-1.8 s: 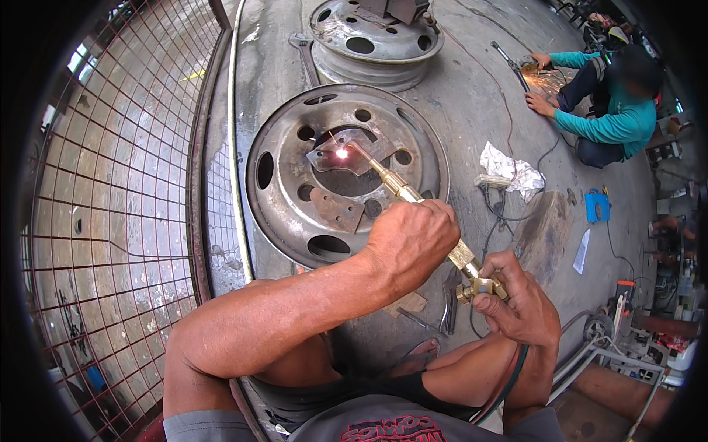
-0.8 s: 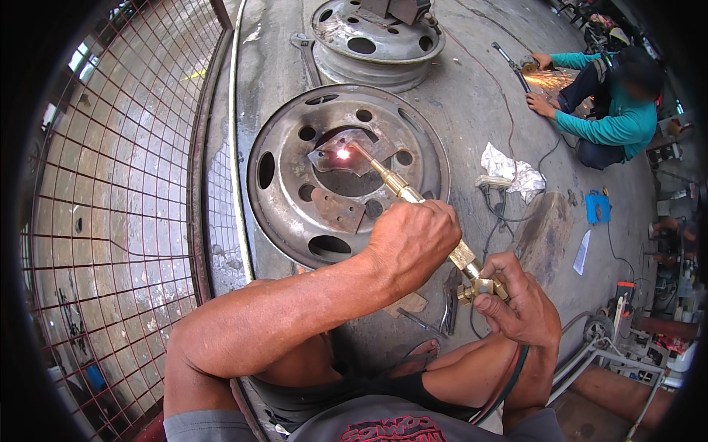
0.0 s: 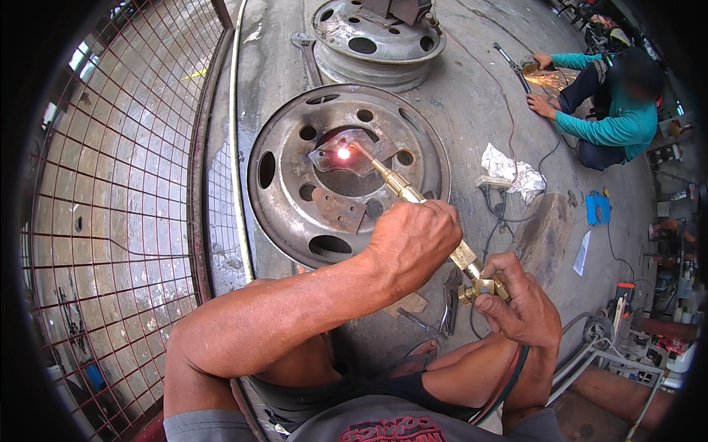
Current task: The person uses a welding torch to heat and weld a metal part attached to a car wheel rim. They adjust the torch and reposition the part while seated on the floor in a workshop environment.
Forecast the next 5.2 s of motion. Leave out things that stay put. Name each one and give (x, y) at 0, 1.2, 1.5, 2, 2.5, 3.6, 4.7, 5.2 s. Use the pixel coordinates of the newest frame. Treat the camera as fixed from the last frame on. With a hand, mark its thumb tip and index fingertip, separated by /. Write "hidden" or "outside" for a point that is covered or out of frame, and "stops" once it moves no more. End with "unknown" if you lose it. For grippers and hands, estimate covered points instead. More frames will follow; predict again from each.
brass gas torch: (427, 215) (449, 191) (528, 147) (475, 192) (514, 173) (468, 165) (440, 168) (440, 164)
small black lighter: hidden hidden hidden (249, 144) (255, 109) (298, 4) (295, 30) (316, 36)
left hand: (422, 237)/(421, 229) (437, 216)/(450, 186) (461, 166)/(477, 114) (258, 141)/(247, 152) (254, 123)/(251, 131) outside/(299, 30) (305, 23)/(285, 68) (320, 33)/(298, 79)
right hand: (474, 301)/(487, 274) (488, 297)/(506, 259) (520, 291)/(532, 213) (503, 316)/(505, 251) (541, 308)/(519, 256) (458, 321)/(446, 290) (446, 312)/(428, 281) (447, 308)/(426, 275)

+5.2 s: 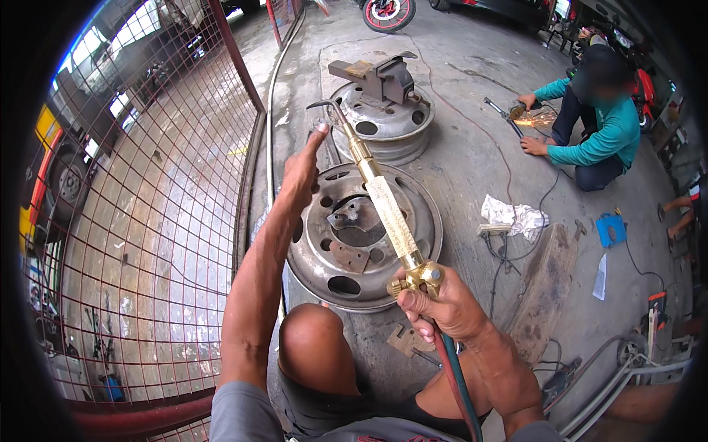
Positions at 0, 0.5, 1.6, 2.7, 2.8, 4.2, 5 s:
brass gas torch: (385, 204) (386, 199) (339, 259) (412, 258) stops
small black lighter: (321, 131) hidden (331, 294) (423, 301) stops
left hand: (323, 130)/(313, 163) (353, 162)/(347, 190) (339, 283)/(353, 251) (413, 279)/(426, 259) (412, 280)/(425, 260) stops
right hand: (398, 294)/(392, 281) (398, 293)/(392, 265) (368, 340)/(364, 290) (438, 315)/(445, 313) (437, 316)/(445, 314) (434, 315)/(442, 311) (436, 327)/(435, 295)

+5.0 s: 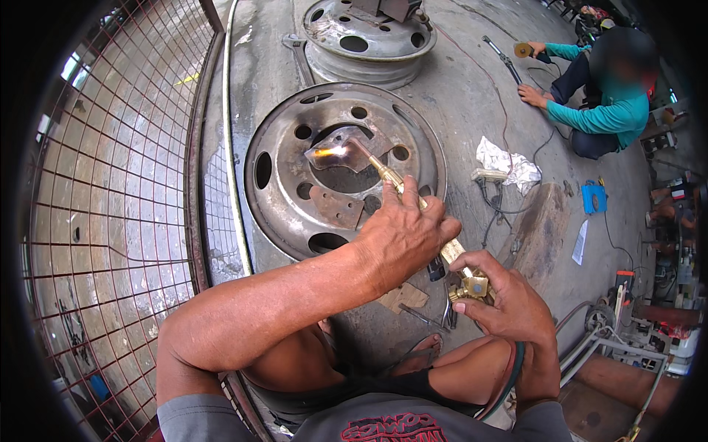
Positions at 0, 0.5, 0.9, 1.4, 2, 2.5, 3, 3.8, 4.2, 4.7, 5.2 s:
right hand: (458, 308)/(457, 268) (457, 309)/(456, 268) (458, 312)/(465, 262) (472, 302)/(492, 268) (469, 300)/(486, 267) stops

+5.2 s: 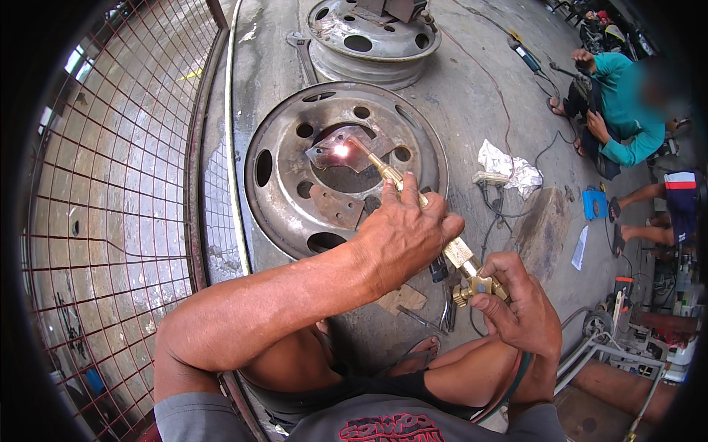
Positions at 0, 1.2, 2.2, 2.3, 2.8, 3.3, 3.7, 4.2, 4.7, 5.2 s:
brass gas torch: (425, 212) (425, 212) (426, 212) (426, 212) (430, 213) (425, 212) (434, 227) (429, 223) (426, 217) (430, 213)
left hand: (418, 240)/(440, 215) (412, 239)/(439, 216) (415, 239)/(440, 214) (415, 238)/(441, 213) (421, 240)/(443, 215) (413, 236)/(440, 215) (396, 231)/(418, 218) (397, 231)/(425, 215) (419, 237)/(437, 221) (420, 236)/(441, 218)
right hand: (470, 298)/(485, 269) (470, 299)/(482, 269) (474, 294)/(477, 270) (474, 294)/(477, 271) (476, 296)/(481, 271) (466, 298)/(480, 266) (456, 301)/(469, 263) (456, 298)/(468, 259) (463, 306)/(483, 270) (468, 301)/(489, 271)

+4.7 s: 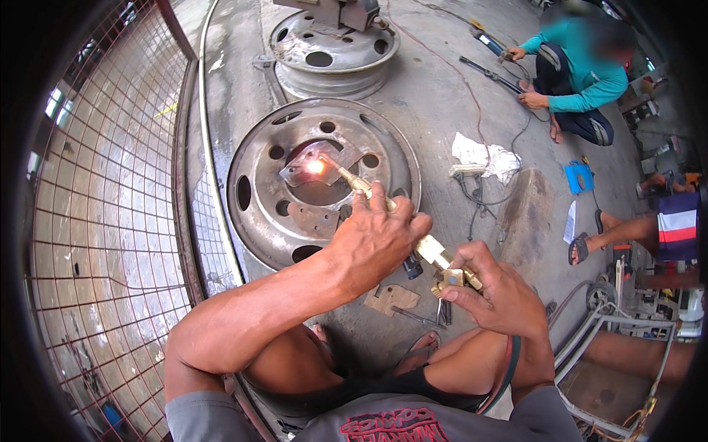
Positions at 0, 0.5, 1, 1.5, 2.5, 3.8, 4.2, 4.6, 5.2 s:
right hand: (442, 297)/(457, 260) (447, 291)/(464, 260) (445, 290)/(462, 258) (445, 291)/(463, 259) (450, 282)/(452, 261) (452, 285)/(452, 263) (451, 286)/(454, 262) (448, 292)/(458, 257) (445, 292)/(463, 257)

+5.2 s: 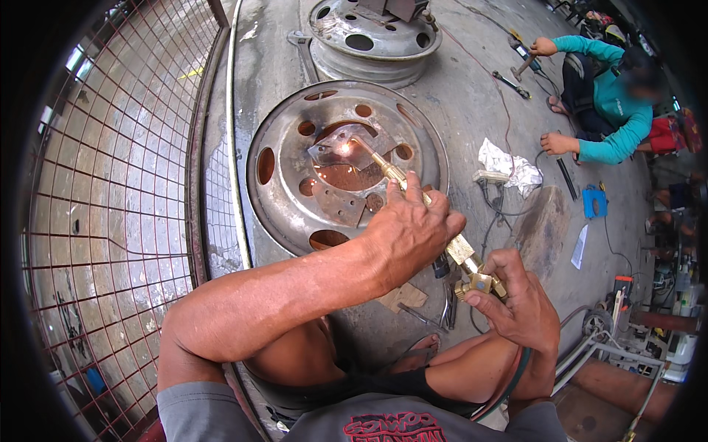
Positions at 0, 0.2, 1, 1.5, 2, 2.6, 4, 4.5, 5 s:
brass gas torch: (427, 209) (426, 208) (426, 209) (425, 210) (425, 209) (426, 209) (426, 212) (426, 209) (437, 226)
left hand: (422, 235)/(440, 212) (421, 234)/(440, 212) (424, 233)/(441, 211) (424, 235)/(441, 212) (424, 233)/(440, 211) (425, 233)/(440, 211) (425, 237)/(439, 214) (413, 233)/(438, 209) (404, 233)/(427, 216)
right hand: (465, 298)/(488, 265) (465, 297)/(490, 267) (469, 295)/(487, 267) (469, 294)/(488, 269) (470, 297)/(484, 264) (473, 295)/(481, 264) (475, 292)/(475, 269) stops

